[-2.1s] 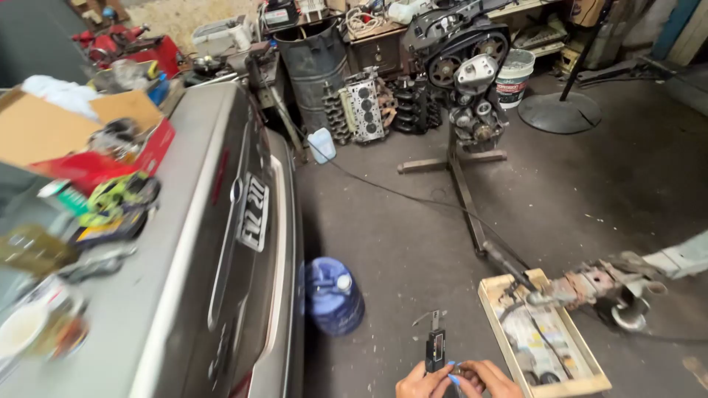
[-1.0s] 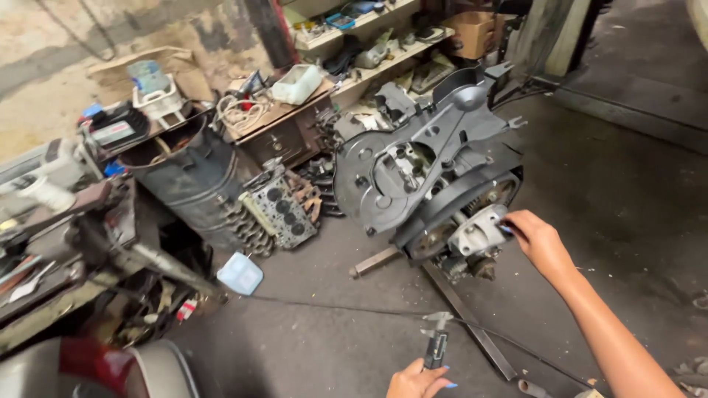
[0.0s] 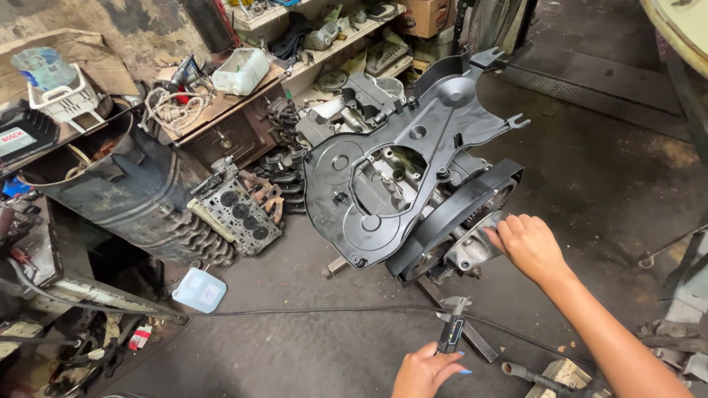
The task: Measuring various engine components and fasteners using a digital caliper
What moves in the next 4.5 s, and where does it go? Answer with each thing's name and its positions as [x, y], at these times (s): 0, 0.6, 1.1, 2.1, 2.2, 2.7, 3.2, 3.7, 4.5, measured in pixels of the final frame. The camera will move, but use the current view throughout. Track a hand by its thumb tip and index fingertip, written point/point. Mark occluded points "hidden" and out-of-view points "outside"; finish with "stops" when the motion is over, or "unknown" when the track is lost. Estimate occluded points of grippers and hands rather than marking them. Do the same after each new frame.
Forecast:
digital caliper: [451, 332] [457, 331] [458, 330] [458, 331] [458, 331] [456, 326] [457, 323] stops
left hand: [464, 369]/[460, 354] [469, 368]/[465, 354] [468, 367]/[466, 353] [470, 367]/[467, 354] [469, 367]/[468, 354] [467, 361]/[465, 348] [468, 366]/[466, 344] [472, 366]/[468, 341] [474, 365]/[471, 343]
right hand: [484, 231]/[512, 242] [481, 234]/[514, 242] [479, 234]/[515, 243] [513, 233]/[498, 226] [516, 232]/[498, 226] [517, 232]/[499, 228] [532, 230]/[505, 225] [476, 234]/[512, 239] [512, 230]/[507, 235]

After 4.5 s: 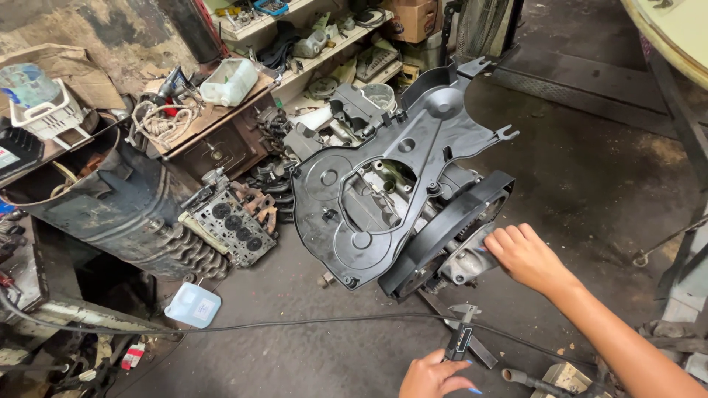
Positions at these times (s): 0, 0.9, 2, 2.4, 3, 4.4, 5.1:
digital caliper: [459, 339] [462, 336] [473, 335] [474, 339] [471, 351] [455, 339] [457, 338]
left hand: [472, 385]/[469, 361] [476, 382]/[471, 359] [487, 380]/[482, 360] [489, 385]/[483, 364] outside/[482, 374] [473, 384]/[470, 364] [474, 376]/[469, 361]
right hand: [505, 243]/[501, 249] [516, 242]/[490, 237] [511, 255]/[498, 259] [504, 261]/[495, 256] [472, 252]/[491, 237] [509, 260]/[501, 259] [507, 263]/[490, 252]

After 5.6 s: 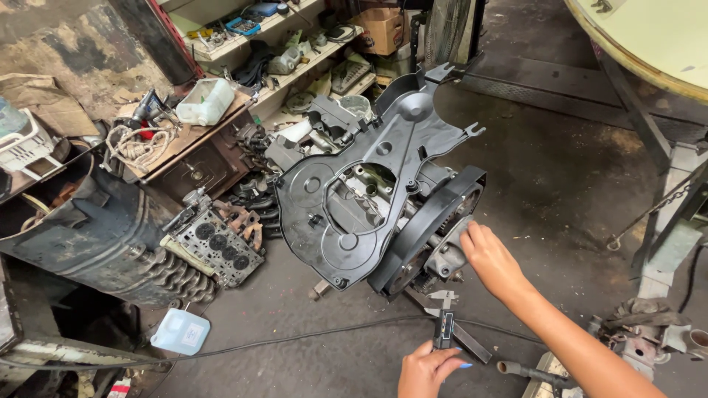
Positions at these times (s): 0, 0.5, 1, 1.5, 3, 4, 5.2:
digital caliper: [444, 326] [475, 320] outside outside hidden hidden hidden
long rusty bolt: hidden [568, 273] outside outside hidden hidden hidden
left hand: [463, 362]/[458, 350] [492, 360]/[489, 345] outside outside unknown
right hand: [479, 250]/[471, 247] [565, 282]/[562, 263] outside outside unknown

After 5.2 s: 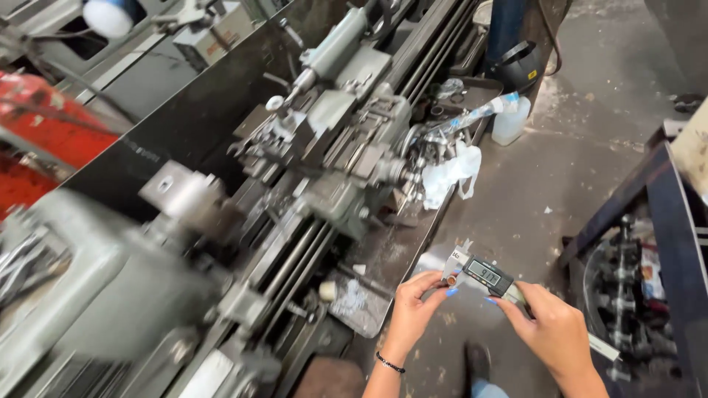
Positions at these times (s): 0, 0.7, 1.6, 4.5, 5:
digital caliper: [488, 276] [553, 50] outside outside outside
long rusty bolt: [450, 281] [524, 57] outside hidden hidden
left hand: [451, 290]/[455, 281] [529, 78]/[512, 64] outside outside outside
right hand: [497, 301]/[517, 292] [558, 62]/[574, 59] outside outside unknown

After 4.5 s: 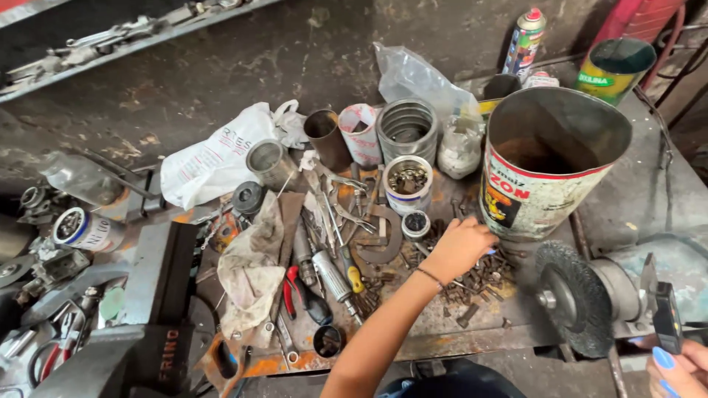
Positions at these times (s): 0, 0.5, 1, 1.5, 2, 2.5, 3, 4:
digital caliper: [665, 317] [658, 299] [651, 277] [563, 244] [546, 248] [549, 244] [546, 246] [532, 247]
rusty bolt: hidden hidden [496, 231] [480, 239] [492, 247] [495, 252] [492, 259] [477, 268]
left hand: [486, 249]/[493, 246] [522, 255]/[521, 257] [492, 227]/[499, 225] [481, 247]/[481, 232] [486, 250]/[493, 237] [490, 254]/[493, 240] [491, 260]/[494, 245] [476, 271]/[473, 259]

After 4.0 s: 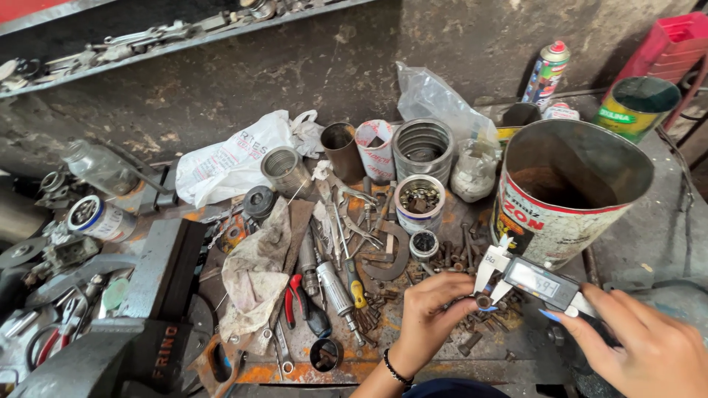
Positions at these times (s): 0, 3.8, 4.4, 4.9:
digital caliper: [540, 284] [676, 296] [546, 269] [537, 272]
left hand: [481, 304]/[479, 291] [491, 277]/[492, 269] [473, 280]/[474, 265] [480, 282]/[478, 270]
right hand: [563, 310]/[589, 290] [652, 330]/[681, 317] [571, 316]/[581, 285] [563, 311]/[571, 284]

